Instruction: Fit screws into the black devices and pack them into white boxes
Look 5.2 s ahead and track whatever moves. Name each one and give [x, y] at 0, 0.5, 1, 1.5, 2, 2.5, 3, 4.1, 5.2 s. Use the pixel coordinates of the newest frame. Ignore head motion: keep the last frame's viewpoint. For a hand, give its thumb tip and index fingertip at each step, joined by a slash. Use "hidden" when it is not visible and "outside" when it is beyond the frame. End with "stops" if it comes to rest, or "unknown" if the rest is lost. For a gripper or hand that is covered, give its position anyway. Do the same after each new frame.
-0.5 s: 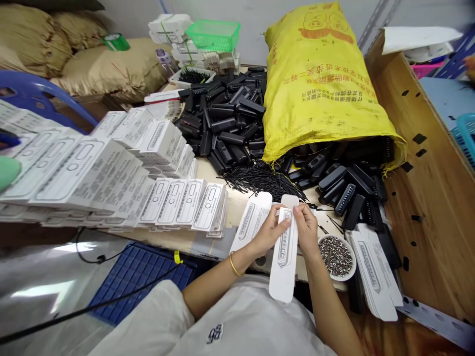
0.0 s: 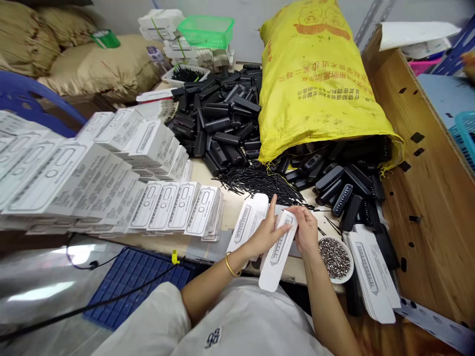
white printed cardboard box: [278, 249] [296, 241] [283, 208] [288, 216] [287, 207] [298, 213] [299, 217] [168, 202] [161, 206]
black plastic device: hidden hidden [294, 224] [296, 210] [287, 206] [296, 209] hidden hidden hidden
thin black mini screwdriver: hidden hidden hidden hidden hidden hidden hidden [332, 223] [328, 233]
small black stick tool: hidden hidden hidden hidden hidden [323, 200] [298, 219] hidden hidden
left hand: [292, 225]/[276, 197] [297, 238]/[304, 212] [275, 223]/[274, 199] [282, 235]/[288, 212] [292, 224]/[282, 195] [300, 225]/[290, 192] [300, 232]/[300, 206] [212, 201]/[187, 177] [326, 183]/[324, 176]
right hand: [295, 208]/[290, 212] [310, 200]/[306, 202] [294, 228]/[296, 217] [319, 211]/[313, 201] [296, 195]/[295, 200] [335, 203]/[320, 200] [303, 205]/[303, 199] [340, 231]/[336, 228] [335, 240]/[333, 239]

